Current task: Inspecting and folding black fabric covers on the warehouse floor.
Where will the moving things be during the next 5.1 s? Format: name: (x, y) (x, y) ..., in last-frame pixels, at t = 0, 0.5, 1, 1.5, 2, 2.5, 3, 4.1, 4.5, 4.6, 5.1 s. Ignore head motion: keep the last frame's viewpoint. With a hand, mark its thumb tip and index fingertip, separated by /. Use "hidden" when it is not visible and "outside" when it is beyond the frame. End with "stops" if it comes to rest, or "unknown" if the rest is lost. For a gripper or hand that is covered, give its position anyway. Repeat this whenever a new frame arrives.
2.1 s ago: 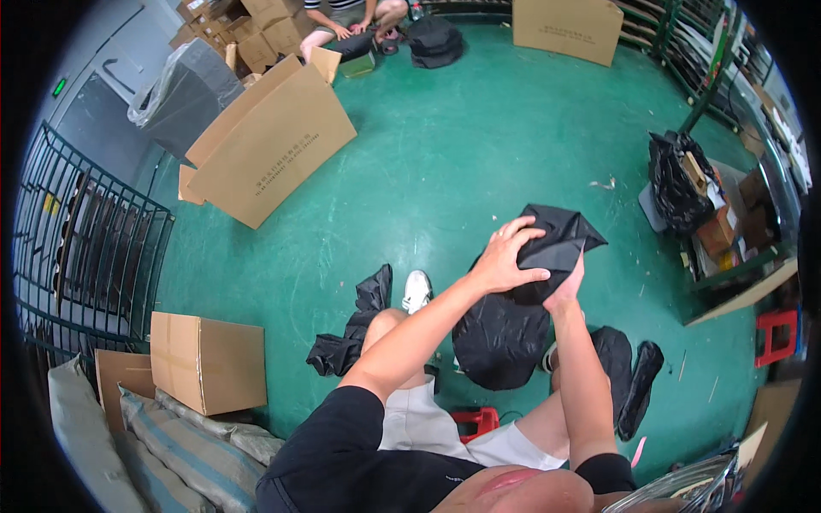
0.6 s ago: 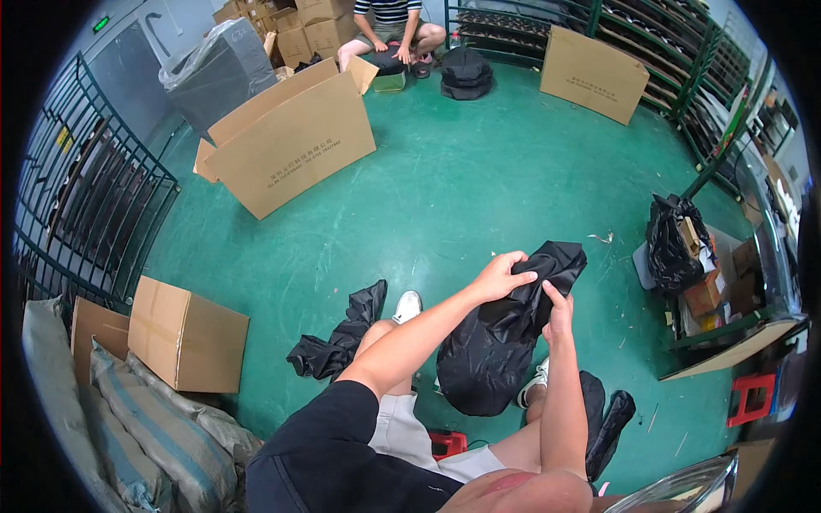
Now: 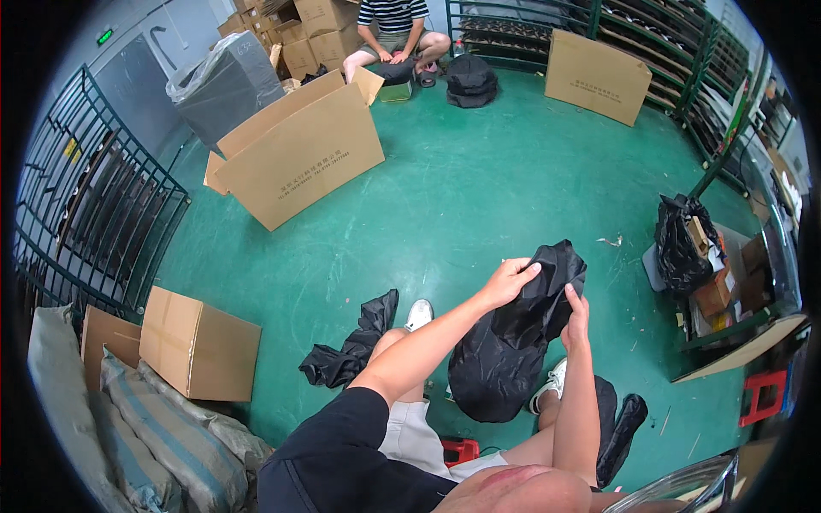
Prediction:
black fabric cover: (544, 289) (550, 285) (559, 301) (547, 300) (560, 309) (578, 320) (564, 307) (539, 276) (528, 324) (530, 320) (529, 307)
left hand: (538, 266)/(538, 277) (531, 256)/(531, 269) (539, 309)/(549, 261) (529, 269)/(537, 264) (550, 326)/(569, 319) (550, 323)/(569, 315) (541, 318)/(563, 300) (515, 266)/(529, 248) (541, 289)/(537, 283) (546, 286)/(533, 281) (533, 266)/(510, 267)
right hand: (567, 287)/(563, 281) (579, 295)/(580, 285) (594, 284)/(588, 279) (582, 292)/(580, 286) (586, 281)/(558, 284) (595, 290)/(585, 286) (588, 304)/(589, 284) (579, 316)/(584, 294) (556, 303)/(555, 283) (556, 300)/(554, 286) (564, 290)/(558, 283)

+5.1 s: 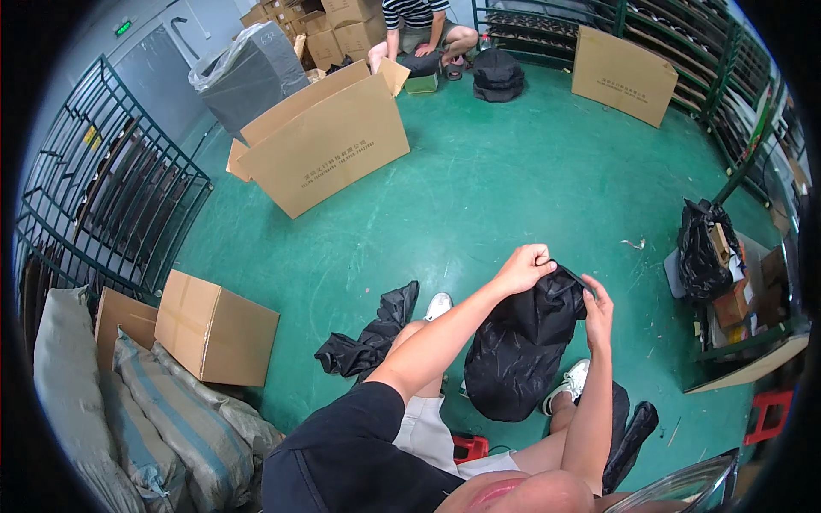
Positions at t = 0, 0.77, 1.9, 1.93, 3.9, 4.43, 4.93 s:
black fabric cover: (549, 305) (562, 352) (559, 321) (559, 319) (571, 293) (572, 281) (571, 285)
left hand: (556, 263)/(533, 263) (561, 294)/(570, 305) (533, 254)/(566, 258) (525, 250)/(563, 252) (530, 239)/(543, 242) (533, 236)/(551, 237) (526, 231)/(553, 237)
right hand: (586, 289)/(580, 282) (620, 301)/(606, 295) (633, 309)/(601, 290) (638, 308)/(601, 287) (649, 303)/(612, 281) (642, 298)/(615, 276) (634, 296)/(620, 277)

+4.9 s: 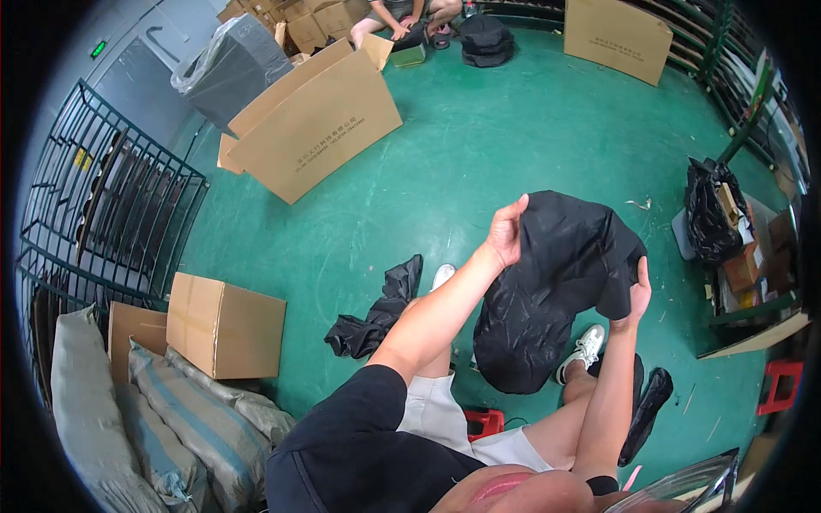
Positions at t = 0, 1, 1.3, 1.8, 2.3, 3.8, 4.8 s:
black fabric cover: (577, 250) (574, 243) (585, 251) (570, 231) (557, 269) (545, 252) (530, 331)
left hand: (526, 195)/(555, 201) (549, 216)/(558, 208) (553, 206)/(562, 210) (545, 193)/(553, 197) (521, 237)/(524, 242) (516, 224)/(515, 234) (493, 342)/(485, 348)
right hand: (644, 259)/(627, 240) (626, 248)/(621, 240) (640, 249)/(633, 238) (621, 219)/(617, 215) (594, 251)/(586, 249) (580, 258)/(574, 253) (548, 360)/(544, 368)

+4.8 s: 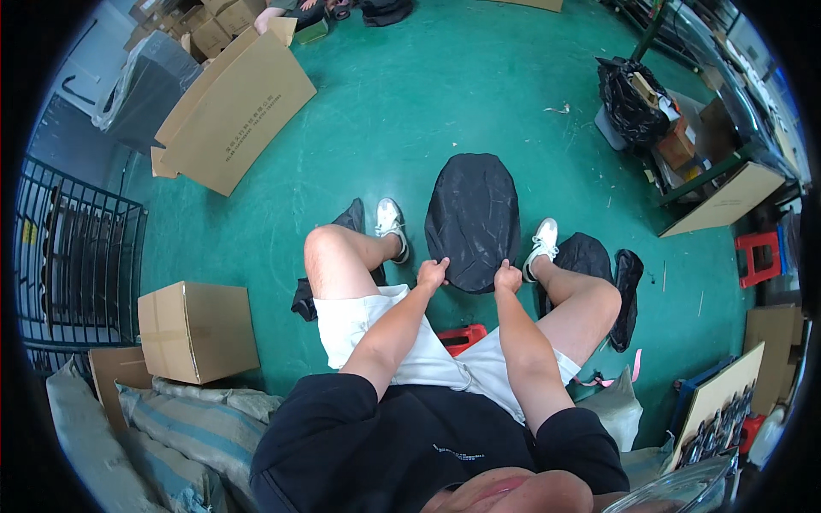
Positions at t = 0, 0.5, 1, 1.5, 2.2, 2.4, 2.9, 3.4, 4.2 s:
black fabric cover: (472, 221) (470, 221) (463, 221) (472, 220) (482, 218) (463, 226) (457, 213) stops
black fabric cover: hidden hidden hidden hidden hidden hidden hidden (311, 346) (370, 339)
left hand: (445, 256)/(440, 267) (450, 267)/(444, 278) (446, 266)/(445, 275) (451, 272)/(440, 285) (463, 263)/(458, 271) (450, 275)/(445, 278) (440, 284)/(438, 279) (359, 238)/(355, 232) (398, 352)/(378, 361)
right hand: (504, 259)/(504, 270) (505, 261)/(507, 269) (504, 262)/(498, 269) (508, 267)/(509, 277) (525, 268)/(535, 254) (559, 237)/(561, 233) (576, 246)/(581, 253) (567, 250)/(578, 245) (584, 233)/(589, 236)

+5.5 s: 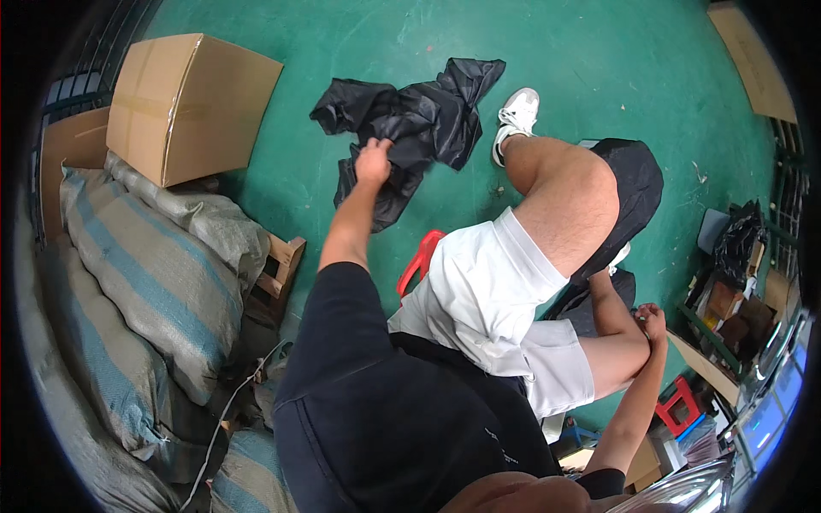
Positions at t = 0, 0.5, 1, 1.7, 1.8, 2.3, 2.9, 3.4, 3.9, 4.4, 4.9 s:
black fabric cover: (400, 135) (382, 153) (383, 189) (381, 178) (378, 175) (359, 117) (756, 141) (731, 220) (711, 151) (714, 189) (686, 188)
left hand: (382, 160)/(390, 145) (365, 181)/(358, 161) (365, 153)/(361, 160) (364, 185)/(361, 188) (364, 178)/(363, 181) (335, 89)/(324, 86) (751, 77)/(729, 57) (738, 184)/(736, 187) (723, 188)/(719, 191) (719, 218)/(716, 221) (706, 185)/(708, 174)
right hand: (641, 305)/(639, 309) (645, 302)/(643, 302) (645, 292)/(642, 292) (647, 295)/(644, 296) (645, 293)/(643, 295) (645, 287)/(642, 290) (641, 278)/(644, 272) (687, 216)/(733, 248) (686, 183)/(699, 180) (693, 205)/(696, 195) (700, 203)/(699, 189)

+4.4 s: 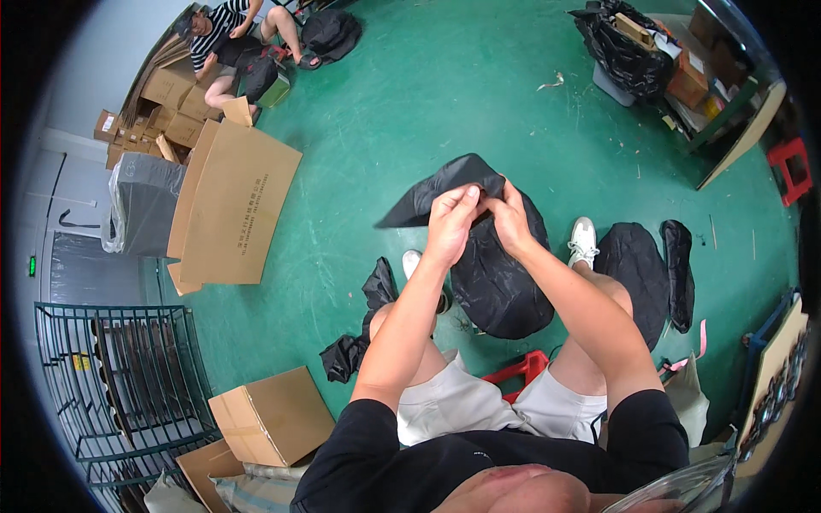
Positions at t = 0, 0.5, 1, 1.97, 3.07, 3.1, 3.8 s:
black fabric cover: (446, 187) (443, 221) (482, 219) (456, 181) (483, 207) (483, 207) (484, 197)
left hand: (475, 188)/(487, 185) (452, 186)/(442, 181) (468, 191)/(437, 154) (403, 171)/(426, 160) (403, 173)/(421, 183) (408, 174)/(422, 188) (425, 179)/(426, 174)
right hand: (484, 196)/(478, 184) (496, 174)/(483, 169) (502, 171)/(480, 173) (508, 155)/(463, 171) (552, 166)/(526, 163) (546, 173)/(523, 167) (544, 166)/(532, 146)

